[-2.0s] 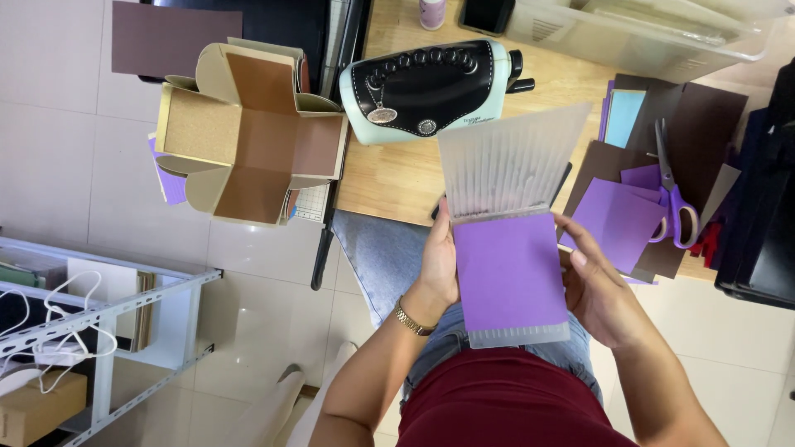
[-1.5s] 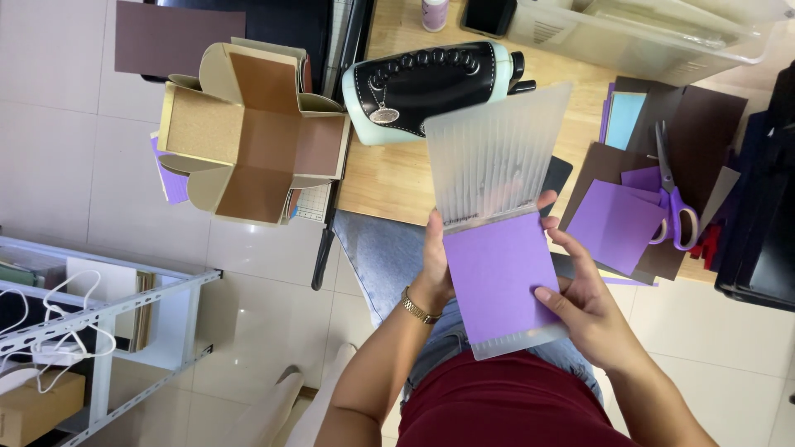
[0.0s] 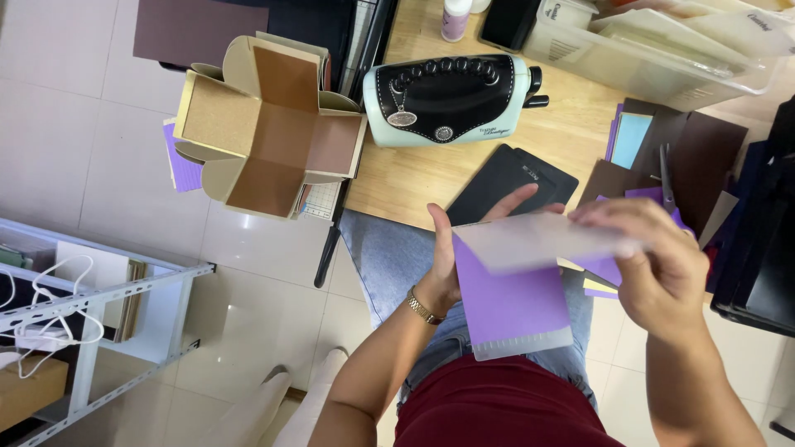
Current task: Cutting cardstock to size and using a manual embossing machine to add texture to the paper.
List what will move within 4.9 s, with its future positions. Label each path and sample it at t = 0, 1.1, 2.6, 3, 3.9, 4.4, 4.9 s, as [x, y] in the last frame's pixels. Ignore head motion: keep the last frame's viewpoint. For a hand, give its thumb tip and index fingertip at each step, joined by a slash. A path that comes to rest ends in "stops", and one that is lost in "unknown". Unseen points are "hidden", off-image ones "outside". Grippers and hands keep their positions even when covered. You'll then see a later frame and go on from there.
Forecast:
translucent plastic embossing folder: [515, 267] [518, 269] [529, 204] [523, 208] [509, 216] hidden hidden
purple cardstock piece: [514, 298] [517, 270] [526, 210] hidden hidden hidden hidden
black embossing plate: [519, 190] [519, 190] [487, 206] [537, 190] [515, 225] [512, 201] [446, 212]
black embossing plate: [478, 186] [478, 186] [478, 186] [493, 195] [526, 215] [517, 189] hidden
left hand: [427, 207]/[538, 189] [458, 211]/[519, 185] [493, 259]/[463, 186] [540, 245]/[518, 174] [487, 215]/[478, 209] [487, 208]/[467, 194] [439, 239]/[420, 215]
right hand: [617, 238]/[591, 222] [556, 279]/[555, 268] [521, 228]/[534, 207] [553, 257]/[546, 254] [524, 228]/[533, 215] [515, 214]/[531, 204] [472, 106]/[488, 55]

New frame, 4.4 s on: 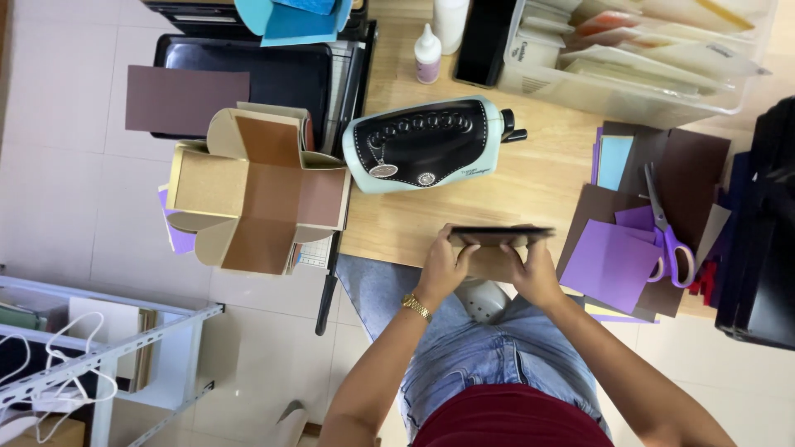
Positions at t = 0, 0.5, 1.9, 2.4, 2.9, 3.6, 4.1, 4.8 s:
black embossing plate: [499, 235] [437, 250] [445, 271] [434, 267] stops
mint and black hand-crank embossing machine: [424, 144] [424, 144] [450, 214] [445, 223] [463, 205] [462, 208] [462, 201] [465, 201]
left hand: [476, 243]/[455, 231] [432, 278]/[412, 254] [440, 273]/[416, 232] [401, 287]/[388, 242] unknown
right hand: [505, 247]/[519, 236] [445, 158]/[455, 110] [489, 202]/[479, 180] [551, 290]/[544, 256] [571, 192]/[555, 166] [570, 184]/[566, 167] [585, 191]/[587, 191] [580, 174]/[577, 169]

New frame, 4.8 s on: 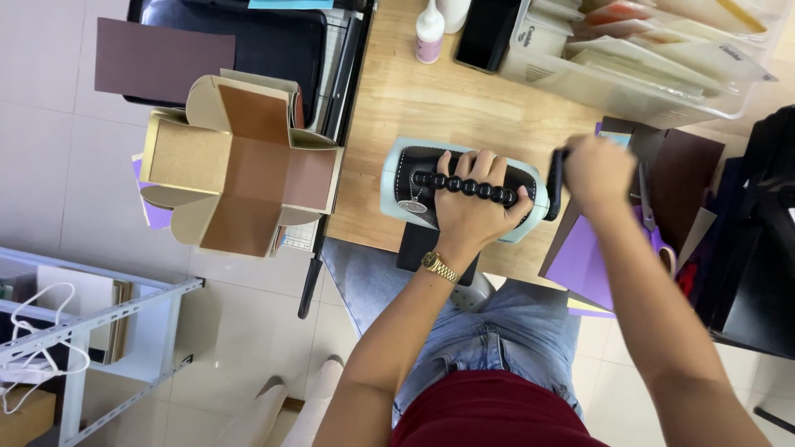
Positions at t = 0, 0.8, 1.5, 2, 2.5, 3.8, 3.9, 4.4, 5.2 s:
black embossing plate: [422, 248] [422, 248] [422, 248] [422, 248] [422, 248] [464, 147] [462, 143] stops
right hand: [579, 166]/[576, 161] [540, 223]/[546, 228] [545, 270]/[558, 267] [542, 228]/[551, 232] [574, 149]/[570, 150] [543, 231]/[558, 228] [544, 277]/[557, 271] [547, 195]/[546, 198] [544, 281]/[560, 275]

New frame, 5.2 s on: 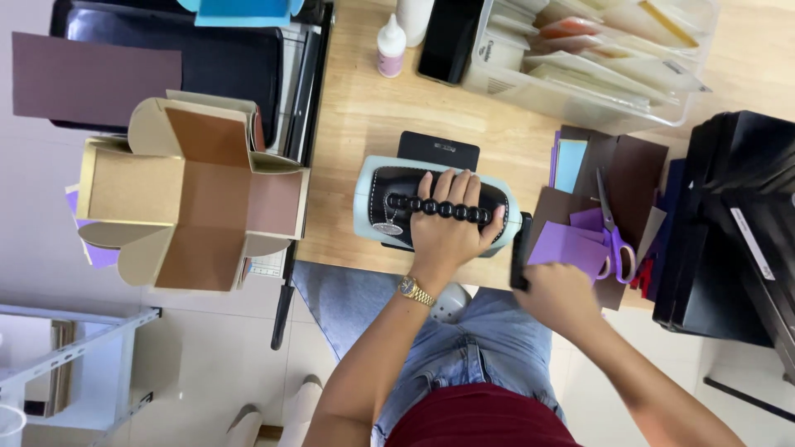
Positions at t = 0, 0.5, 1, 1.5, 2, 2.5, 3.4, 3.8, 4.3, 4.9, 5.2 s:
black embossing plate: [439, 153] [440, 150] [441, 147] [441, 148] [439, 143] [445, 143] [447, 141] [450, 140] [453, 139] [469, 142] [458, 145]
right hand: [519, 285]/[533, 279] [504, 250]/[515, 254] [514, 231]/[522, 230] [547, 174]/[544, 174] [567, 223]/[563, 213] [549, 286]/[551, 279] [511, 274]/[521, 276] [516, 259]/[522, 249] [518, 298]/[529, 299] [551, 241]/[556, 232] [514, 302]/[520, 299]

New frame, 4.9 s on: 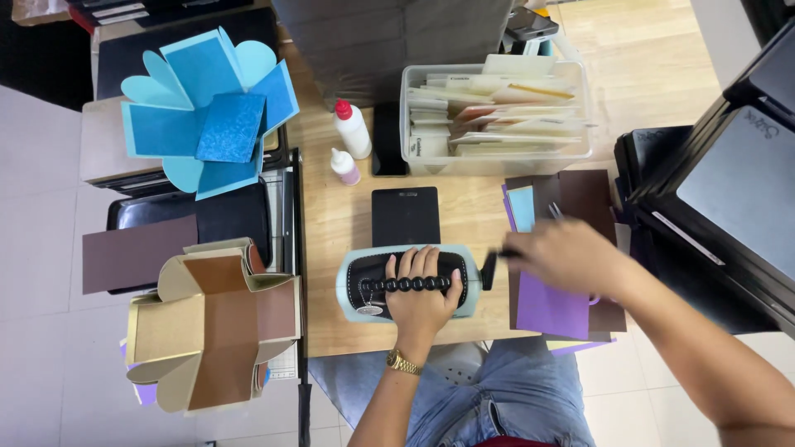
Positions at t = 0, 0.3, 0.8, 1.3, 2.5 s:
black embossing plate: [405, 217] [406, 220] [402, 222] [400, 222] [491, 151]
right hand: [509, 276]/[516, 266] [506, 341]/[514, 337] [514, 320]/[513, 308] [518, 326]/[521, 322] [504, 187]/[505, 164]

